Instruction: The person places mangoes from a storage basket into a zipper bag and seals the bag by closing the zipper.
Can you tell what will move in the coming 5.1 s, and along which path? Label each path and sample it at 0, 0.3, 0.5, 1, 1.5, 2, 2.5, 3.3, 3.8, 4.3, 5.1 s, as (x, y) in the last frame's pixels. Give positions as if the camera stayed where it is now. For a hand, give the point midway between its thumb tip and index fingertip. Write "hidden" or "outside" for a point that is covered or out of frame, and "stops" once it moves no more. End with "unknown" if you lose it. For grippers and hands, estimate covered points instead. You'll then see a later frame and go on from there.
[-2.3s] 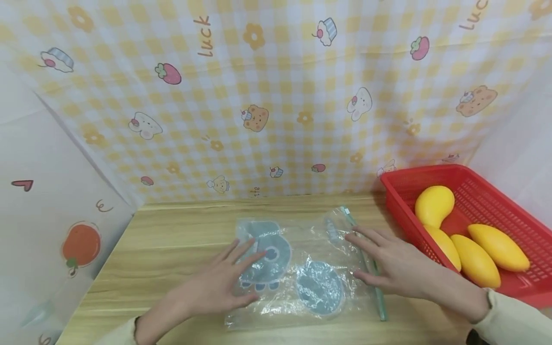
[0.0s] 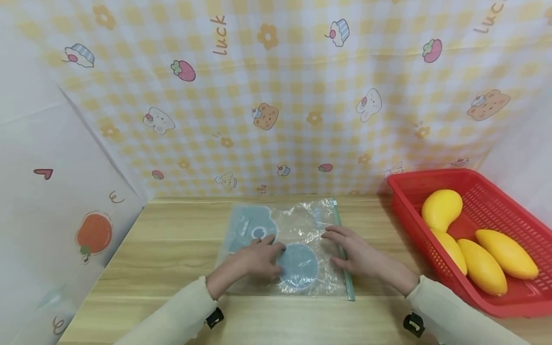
clear zipper bag with blue print: (284, 247) (283, 247) (282, 247) (281, 247) (281, 247) (281, 247) (282, 247) (280, 246) (279, 246) (276, 246) (269, 243)
left hand: (282, 260) (292, 260) (300, 260) (320, 256) (331, 256) (339, 251) (339, 240) (326, 240) (325, 241) (321, 246) (312, 240)
right hand: (325, 249) (323, 249) (323, 249) (323, 247) (325, 243) (341, 227) (340, 228) (335, 228) (331, 230) (330, 237) (329, 244)

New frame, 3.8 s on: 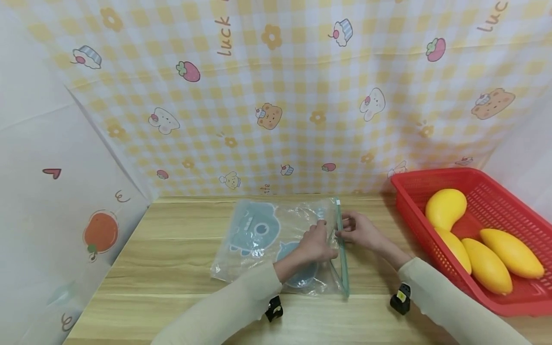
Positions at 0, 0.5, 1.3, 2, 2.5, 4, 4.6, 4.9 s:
clear zipper bag with blue print: (282, 245) (280, 245) (273, 242) (273, 240) (273, 243) (271, 244) (263, 244) (259, 243)
left hand: (328, 239) (325, 245) (315, 239) (291, 227) (282, 222) (288, 231) (282, 227) (279, 226)
right hand: (334, 229) (334, 236) (333, 243) (335, 246) (337, 245) (329, 249) (337, 246) (346, 241)

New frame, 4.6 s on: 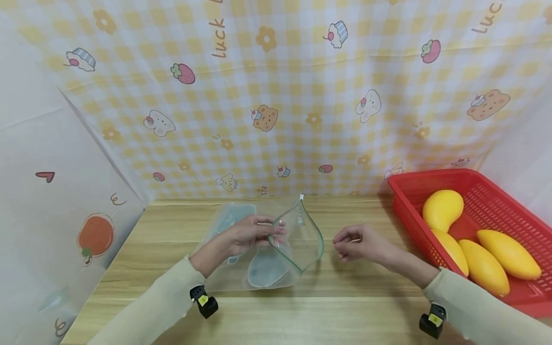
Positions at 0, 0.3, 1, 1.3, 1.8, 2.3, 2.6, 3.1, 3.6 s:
clear zipper bag with blue print: (260, 246) (255, 246) (245, 247) stops
right hand: (334, 248) (342, 243) (363, 240) (370, 238) (389, 228) (410, 219) (420, 212) (429, 212) (437, 225)

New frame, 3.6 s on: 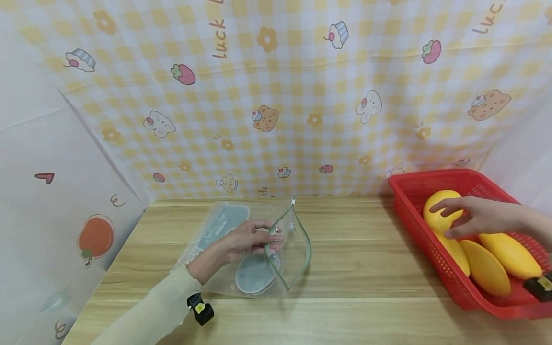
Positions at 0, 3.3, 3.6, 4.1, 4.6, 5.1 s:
yellow mango: (451, 253) hidden (457, 252) (459, 249) (459, 246) (462, 242)

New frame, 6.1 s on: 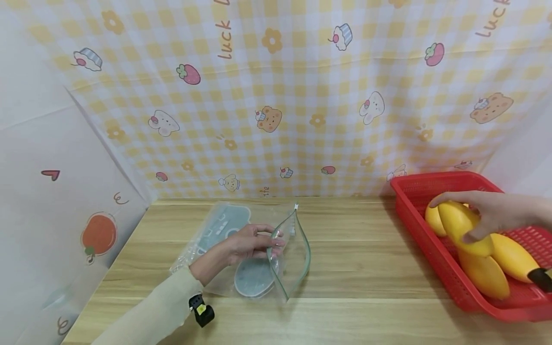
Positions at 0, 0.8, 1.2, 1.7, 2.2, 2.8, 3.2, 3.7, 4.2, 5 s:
yellow mango: (465, 228) (457, 220) (451, 220) (444, 219) (435, 218) (426, 221) (417, 223) (408, 225) (401, 229) (384, 234)
right hand: (446, 227) (439, 216) (434, 214) (429, 213) (420, 211) (410, 215) (402, 218) (393, 220) (385, 225) (368, 229)

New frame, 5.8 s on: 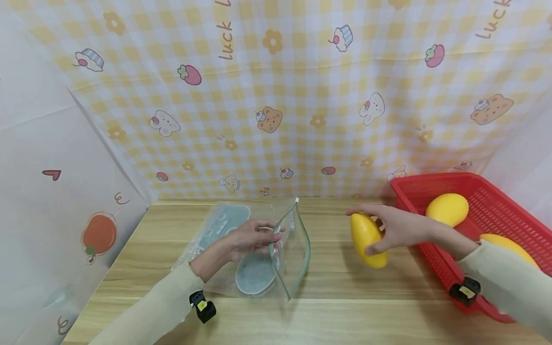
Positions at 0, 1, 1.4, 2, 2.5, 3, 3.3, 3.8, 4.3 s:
yellow mango: (368, 240) (346, 241) (342, 244) (337, 243) (322, 244) (313, 245) (311, 246) (297, 249) (296, 246)
right hand: (354, 235) (334, 232) (331, 234) (326, 233) (314, 233) (305, 233) (302, 234) (302, 231) (316, 232)

